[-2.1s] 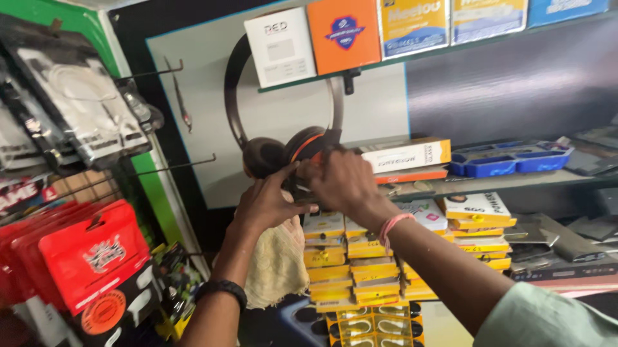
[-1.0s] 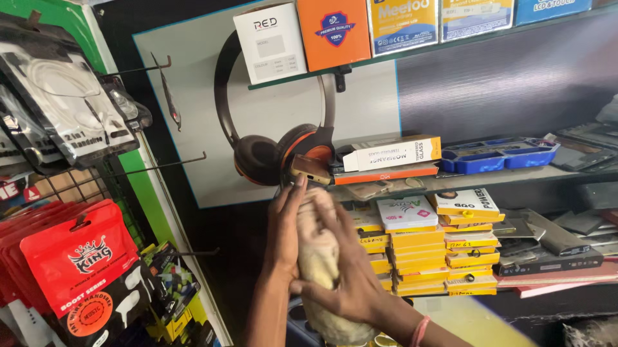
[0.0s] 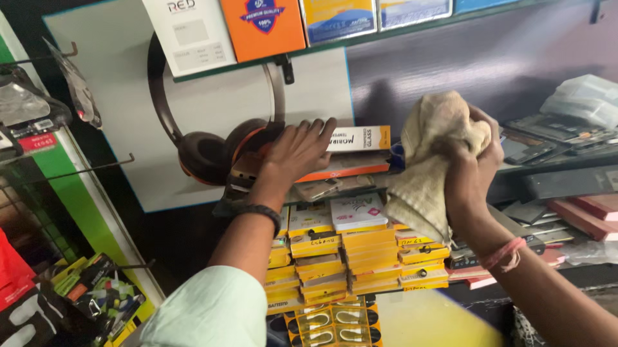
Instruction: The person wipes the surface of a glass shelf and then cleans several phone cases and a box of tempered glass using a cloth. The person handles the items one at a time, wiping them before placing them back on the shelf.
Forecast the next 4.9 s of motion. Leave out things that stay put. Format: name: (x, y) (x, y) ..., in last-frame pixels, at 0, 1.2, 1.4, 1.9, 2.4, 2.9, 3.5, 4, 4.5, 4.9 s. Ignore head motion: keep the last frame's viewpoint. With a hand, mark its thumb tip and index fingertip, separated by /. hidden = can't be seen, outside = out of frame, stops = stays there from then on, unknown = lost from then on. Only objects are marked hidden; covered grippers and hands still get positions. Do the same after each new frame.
pale yellow cloth: (432, 159) (417, 262) (419, 272) (397, 303) (396, 227) (451, 302) outside outside (377, 259) (379, 308)
white and yellow Mobirange tempered glass box: (346, 139) (371, 174) (368, 178) (342, 219) (347, 206) (374, 245) (411, 252) (410, 277) (431, 244) (461, 156)
left hand: (325, 153)/(327, 119) (348, 169)/(355, 157) (339, 161)/(356, 153) (343, 197)/(280, 167) (370, 222)/(325, 182) (368, 226)/(345, 191) (352, 252)/(377, 231) (355, 251)/(376, 243) (370, 245)/(365, 216) (352, 277)/(356, 255)
right hand: (446, 143)/(462, 107) (450, 194)/(430, 178) (415, 203)/(386, 183) (397, 251)/(392, 219) (376, 204)/(396, 162) (424, 218)/(400, 210) (419, 238)/(396, 234) (431, 253)/(407, 243) (443, 225)/(413, 224) (498, 128)/(473, 127)

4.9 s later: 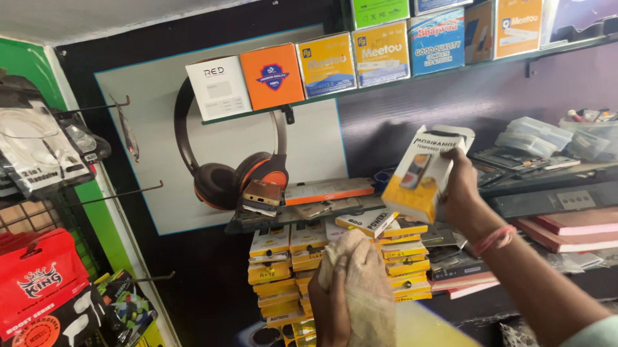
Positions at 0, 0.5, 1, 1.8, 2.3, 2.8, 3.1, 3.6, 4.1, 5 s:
pale yellow cloth: (362, 284) (351, 265) (319, 212) (316, 216) (318, 215) (316, 212) (315, 176) (292, 183) (299, 178) (269, 217)
white and yellow Mobirange tempered glass box: (425, 173) (414, 154) (400, 156) (410, 161) stops
left hand: (341, 259)/(345, 246) (328, 224)/(330, 218) (333, 177)/(312, 172) (336, 175)/(315, 173) (334, 175)/(319, 157) (345, 181)/(329, 166) (304, 121)/(296, 123) (269, 121)/(264, 141) (284, 130)/(272, 136) (252, 171)/(240, 174)
right hand: (447, 152)/(433, 152) (417, 155)/(420, 158) (404, 154)/(419, 157) (434, 327)/(441, 312) (414, 309)/(420, 293) unknown

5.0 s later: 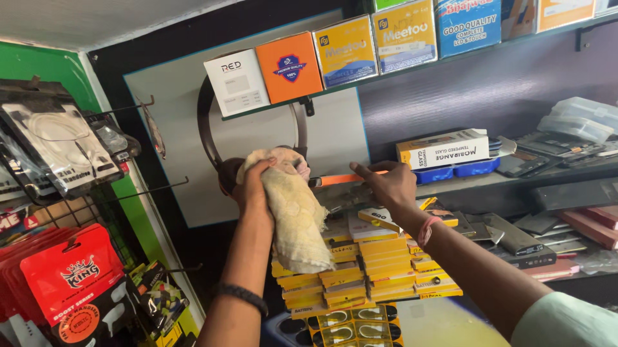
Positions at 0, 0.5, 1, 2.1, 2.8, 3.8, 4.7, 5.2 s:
pale yellow cloth: (293, 210) (266, 250) (349, 236) (379, 212) (365, 255) (376, 297) (361, 288) (389, 271)
flat orange and blue UV glass box: (350, 176) (339, 183) (372, 196) (410, 236) (433, 191) (431, 191) (406, 197) (422, 184)
left hand: (273, 164)/(262, 167) (276, 212)/(262, 198) (331, 185)/(310, 172) (397, 192)/(386, 158) (414, 262)/(392, 221) (410, 253)/(385, 233) (385, 242)/(374, 234) (392, 199)/(375, 195)
right hand: (360, 170)/(369, 171) (369, 169)/(370, 158) (390, 183)/(364, 187) (423, 193)/(386, 198) (468, 163)/(413, 161) (464, 174)/(401, 167) (407, 219)/(393, 211) (419, 211)/(403, 198)

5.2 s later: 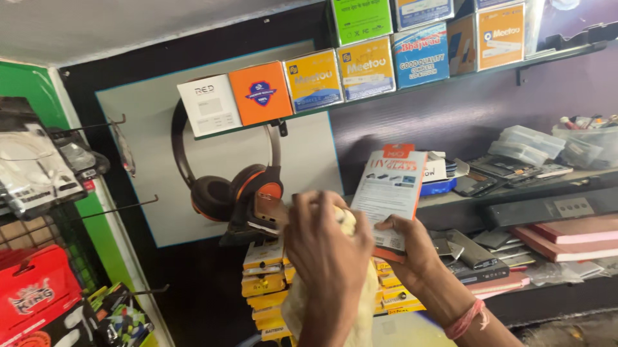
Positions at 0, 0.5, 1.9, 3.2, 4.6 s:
pale yellow cloth: (352, 280) (385, 239) (373, 260) (350, 232) (375, 252)
flat orange and blue UV glass box: (388, 200) (388, 181) (348, 177) (389, 213) (374, 202)
left hand: (356, 213)/(341, 210) (390, 206)/(378, 176) (341, 201)/(333, 190) (335, 189)/(324, 167) (354, 213)/(339, 196)
right hand: (385, 226)/(371, 214) (389, 214)/(365, 213) (365, 194)/(350, 198) (436, 227)/(390, 216) (427, 241)/(387, 238)

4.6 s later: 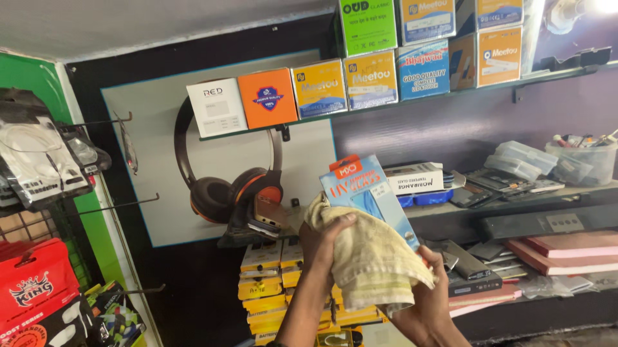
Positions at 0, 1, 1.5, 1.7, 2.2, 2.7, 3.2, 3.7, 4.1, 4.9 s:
pale yellow cloth: (372, 255) (299, 203) (399, 235) (375, 218) (414, 236) (341, 216) (329, 234) (349, 208) (300, 260) (311, 256)
flat orange and blue UV glass box: (372, 207) (392, 250) (368, 239) (377, 266) (366, 245) (383, 247) (353, 229) (369, 252) (337, 198) (317, 199)
left hand: (353, 216)/(337, 200) (288, 184)/(265, 162) (392, 254)/(411, 224) (368, 235)/(384, 206) (381, 260)/(391, 233) (345, 243)/(336, 219) (354, 221)/(336, 203) (346, 236)/(339, 207) (268, 224)/(264, 221) (281, 212)/(290, 206)
right hand: (422, 246)/(384, 242) (438, 268)/(390, 258) (417, 258)/(379, 247) (417, 270)/(371, 257) (413, 262)/(374, 251) (422, 264)/(383, 252) (365, 278)/(375, 242) (379, 246)/(370, 249) (358, 208)/(348, 212) (340, 211)/(334, 192)

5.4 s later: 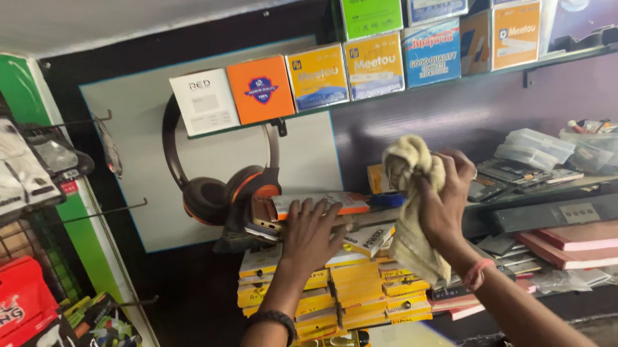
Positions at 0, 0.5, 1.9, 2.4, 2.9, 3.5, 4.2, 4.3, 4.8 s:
pale yellow cloth: (415, 202) (425, 193) (443, 282) (445, 279) (459, 269) (463, 273) (458, 260) (449, 259) (452, 267)
left hand: (350, 225)/(338, 199) (386, 196)/(368, 164) (403, 200)/(397, 168) (407, 201)/(398, 168) (410, 203)/(401, 171) (444, 231)/(445, 203) (441, 297)/(419, 257) (443, 301)/(424, 279) (447, 304)/(423, 282)
right hand: (419, 179)/(426, 157) (435, 184)/(444, 162) (413, 256)/(411, 240) (428, 244)/(427, 231) (450, 243)/(447, 229) (440, 249)/(432, 236) (452, 223)/(447, 218) (441, 233)/(435, 223) (433, 238)/(435, 233)

